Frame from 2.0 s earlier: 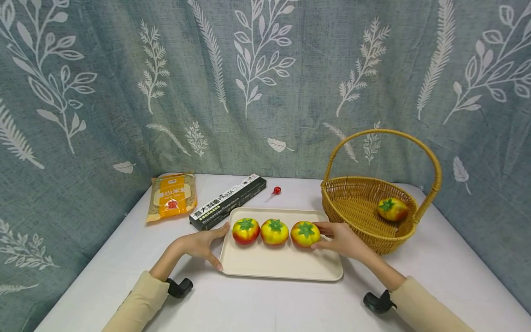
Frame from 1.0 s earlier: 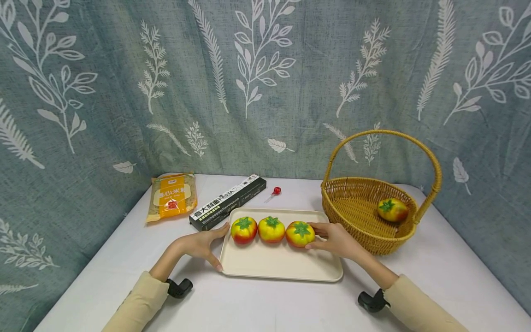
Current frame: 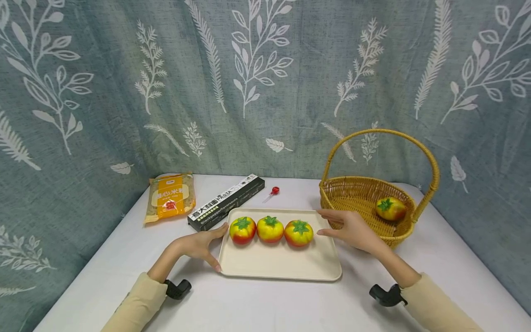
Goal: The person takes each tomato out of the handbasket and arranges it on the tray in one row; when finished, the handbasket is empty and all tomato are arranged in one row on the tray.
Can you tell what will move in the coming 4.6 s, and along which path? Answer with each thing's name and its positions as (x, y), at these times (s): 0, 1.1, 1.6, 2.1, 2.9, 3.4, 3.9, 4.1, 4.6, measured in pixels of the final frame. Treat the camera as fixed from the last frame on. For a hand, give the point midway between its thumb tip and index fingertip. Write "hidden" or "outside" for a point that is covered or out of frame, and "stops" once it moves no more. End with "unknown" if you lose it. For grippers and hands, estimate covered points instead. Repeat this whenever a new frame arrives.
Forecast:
right hand: (322, 220) (354, 203) (367, 199) (373, 196) (374, 199) (379, 200) (384, 203) (386, 205) (383, 200)

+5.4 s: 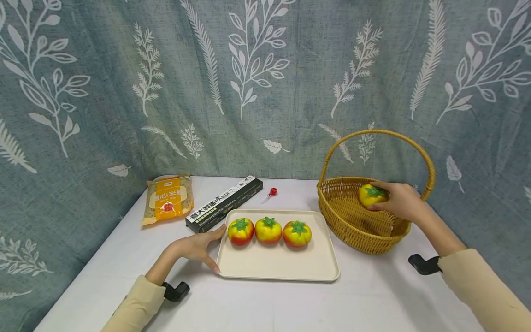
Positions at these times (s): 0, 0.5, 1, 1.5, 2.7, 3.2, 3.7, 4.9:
yellow-red tomato: (373, 196) (371, 199) (359, 203) (345, 208) (328, 233) (327, 233) (325, 233) hidden
right hand: (371, 194) (371, 197) (361, 201) (347, 205) (329, 229) stops

